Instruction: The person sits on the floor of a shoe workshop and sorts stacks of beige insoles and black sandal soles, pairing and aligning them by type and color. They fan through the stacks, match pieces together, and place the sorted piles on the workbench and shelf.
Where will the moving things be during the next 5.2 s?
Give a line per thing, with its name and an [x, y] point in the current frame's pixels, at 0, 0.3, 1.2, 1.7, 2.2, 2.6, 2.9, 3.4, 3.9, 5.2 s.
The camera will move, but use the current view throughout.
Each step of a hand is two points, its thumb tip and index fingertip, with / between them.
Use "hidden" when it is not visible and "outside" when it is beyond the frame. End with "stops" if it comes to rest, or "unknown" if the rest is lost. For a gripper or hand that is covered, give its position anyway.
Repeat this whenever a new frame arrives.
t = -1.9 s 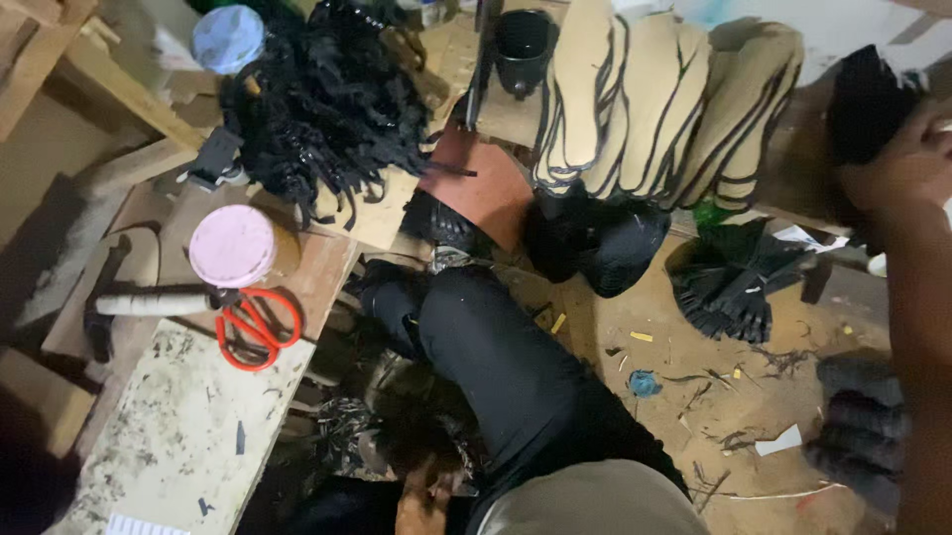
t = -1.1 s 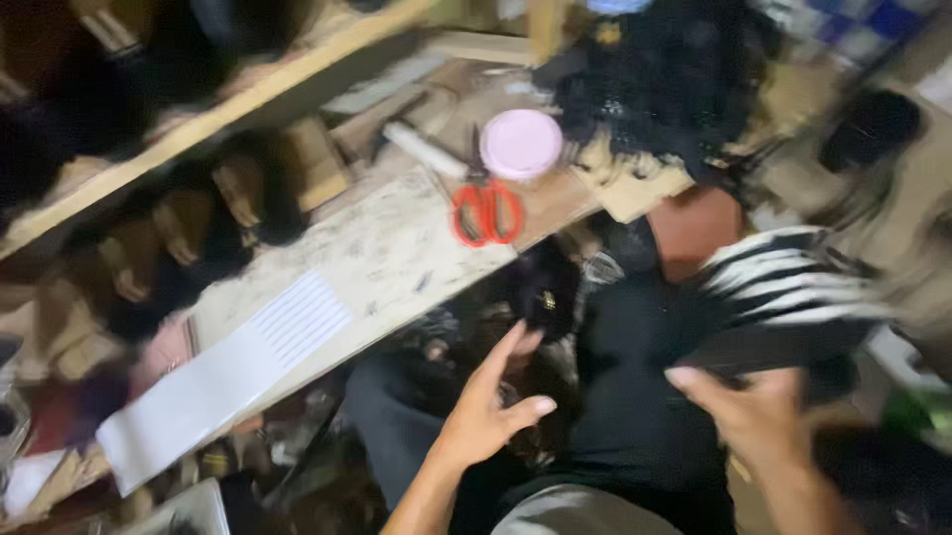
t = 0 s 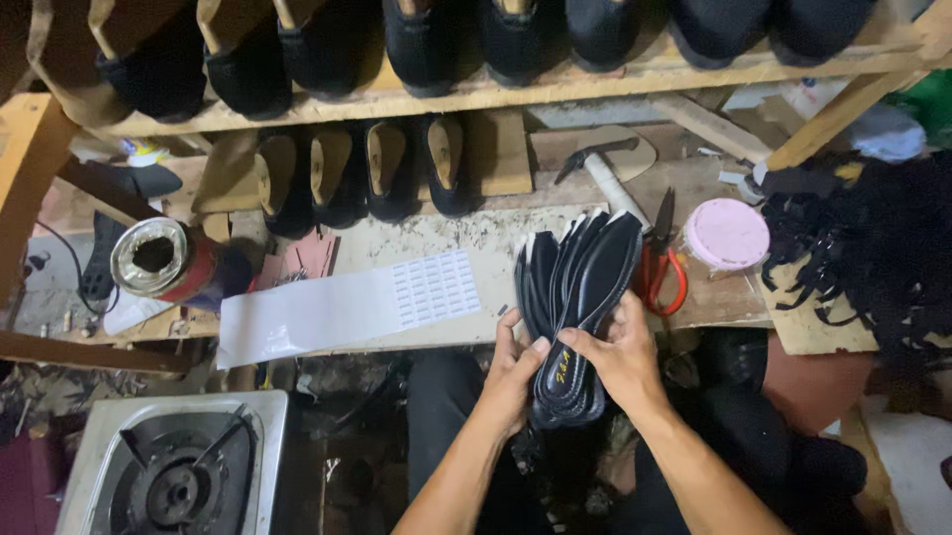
stack of black soles: [573, 315] [540, 337] [502, 350] [506, 348] [505, 335] [502, 348] [504, 344] [508, 351] [510, 337] [532, 270]
left hand: [544, 343]/[528, 309] [540, 364]/[546, 331] [522, 372]/[521, 342] [489, 352]/[517, 334] [497, 344]/[516, 326] [488, 339]/[525, 319] [474, 339]/[524, 316] [461, 337]/[528, 319] [472, 345]/[528, 325] [493, 380]/[504, 355]
right hand: [564, 333]/[594, 286] [564, 353]/[588, 299] [572, 337]/[585, 303] [538, 407]/[546, 354] [547, 387]/[555, 337] [596, 317]/[613, 277] [563, 372]/[573, 327] [561, 375]/[573, 330] [540, 413]/[544, 350] [554, 319]/[575, 247]

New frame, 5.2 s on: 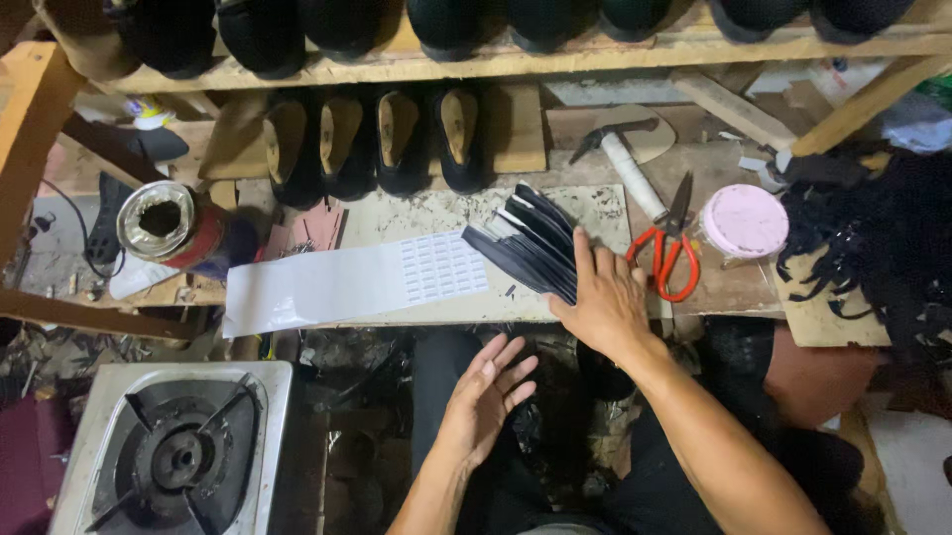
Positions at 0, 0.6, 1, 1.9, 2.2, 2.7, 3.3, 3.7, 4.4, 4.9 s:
stack of black soles: [535, 250] [527, 300] [509, 344] [499, 349] [497, 352] [497, 348] [492, 340] [497, 349] [486, 343] [496, 338]
left hand: [490, 359]/[503, 335] [475, 353]/[498, 313] [475, 320]/[500, 308] [457, 326]/[512, 306] [459, 333]/[506, 309] [449, 331]/[514, 311] [450, 328]/[498, 308] [445, 327]/[498, 308] [493, 363]/[493, 344] [504, 360]/[500, 339]
right hand: [555, 301]/[581, 228] [548, 339]/[547, 301] [542, 372]/[546, 337] [570, 368]/[556, 331] [577, 369]/[575, 323] [571, 325]/[595, 276] [523, 401]/[526, 353] [532, 393]/[535, 348] [577, 334]/[591, 291] [594, 347]/[607, 302]

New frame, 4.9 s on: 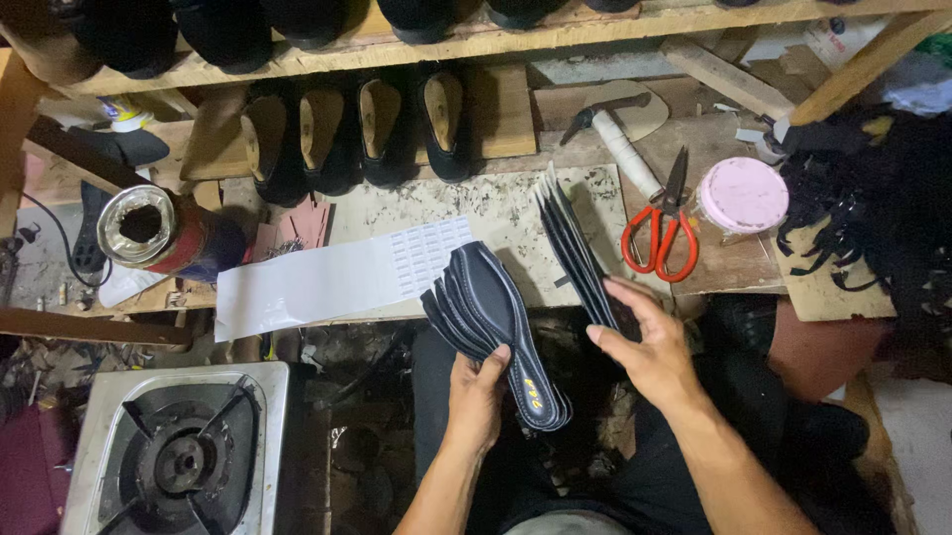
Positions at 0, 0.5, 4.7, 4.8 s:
stack of black soles: [494, 327] [513, 309] [499, 198] [499, 198]
left hand: [503, 349]/[499, 328] [515, 336]/[512, 313] unknown
right hand: [595, 331]/[606, 285] [555, 392]/[568, 340] outside outside

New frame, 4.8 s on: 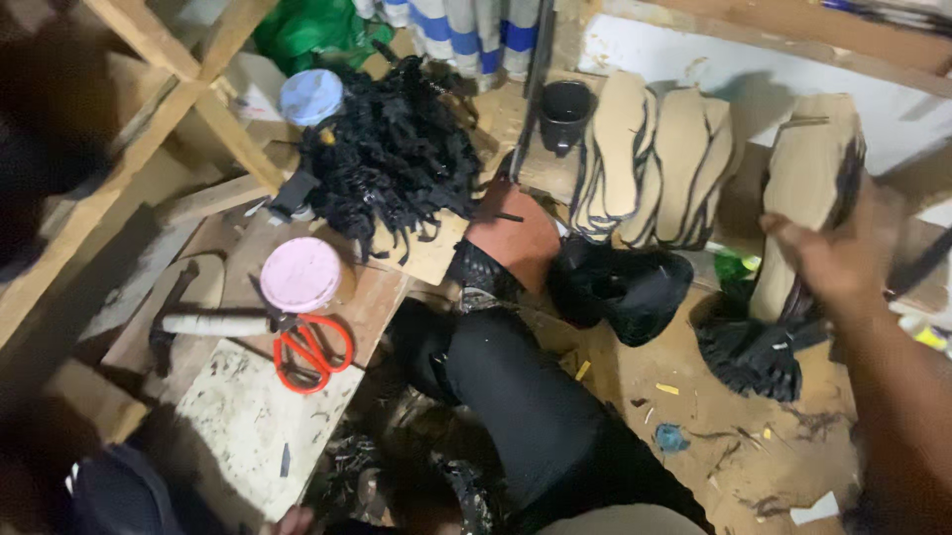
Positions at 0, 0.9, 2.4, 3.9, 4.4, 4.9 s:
stack of beige-and-black insoles: [806, 201] [282, 485] outside outside outside outside
right hand: [763, 231]/[839, 172] [353, 480]/[325, 433] outside/[244, 526] outside/[240, 515] [279, 349]/[256, 326] [293, 524]/[263, 501]

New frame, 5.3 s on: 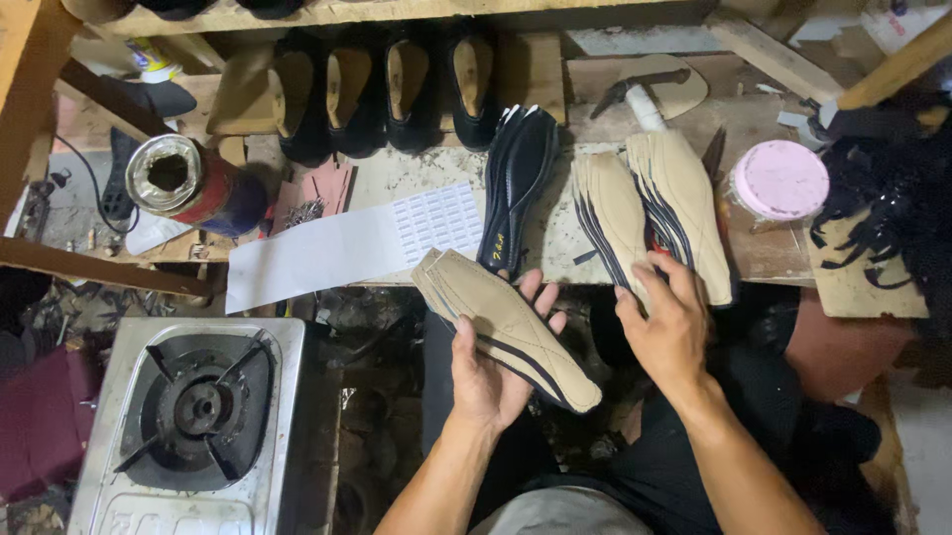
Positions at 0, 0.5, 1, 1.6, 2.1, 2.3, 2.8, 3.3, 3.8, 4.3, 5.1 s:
stack of beige-and-black insoles: [506, 330] [534, 302] [694, 206] [679, 222] [711, 217] [729, 257] [657, 321] [651, 338] [667, 356] [708, 473] [667, 479]
left hand: [458, 322]/[505, 272] [507, 326]/[542, 285] [590, 337]/[578, 292] [648, 293]/[608, 263] [604, 308]/[609, 291] [599, 330]/[612, 309] [615, 367]/[621, 329] [619, 397]/[638, 363] [625, 410]/[633, 361] [612, 504]/[631, 403] [602, 516]/[621, 427]
right hand: [619, 290]/[635, 265] [579, 364]/[588, 331] [697, 279]/[721, 247] [680, 293]/[710, 237] [695, 300]/[759, 235] [695, 346]/[749, 287] [654, 415]/[700, 341] [669, 447]/[664, 368] [667, 453]/[677, 406] outside/[845, 534] [687, 515]/[723, 451]

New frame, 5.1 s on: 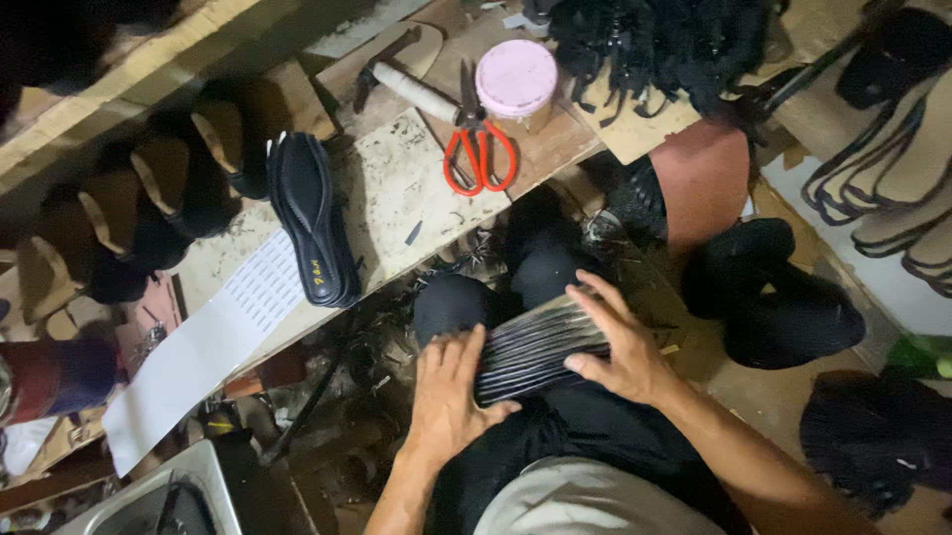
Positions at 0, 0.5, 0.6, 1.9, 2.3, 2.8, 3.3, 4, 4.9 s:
stack of beige-and-black insoles: [543, 345] [538, 341] [541, 341] outside outside outside outside outside outside
left hand: [513, 409]/[479, 326] [527, 398]/[497, 340] [558, 402]/[528, 348] [599, 381]/[587, 357] [594, 380]/[582, 359] [578, 378]/[569, 360] [580, 378]/[571, 363] [579, 377]/[572, 367] [541, 359]/[536, 351]
right hand: [572, 363]/[577, 293] [617, 382]/[632, 314] [598, 415]/[630, 337] outside outside outside outside outside outside

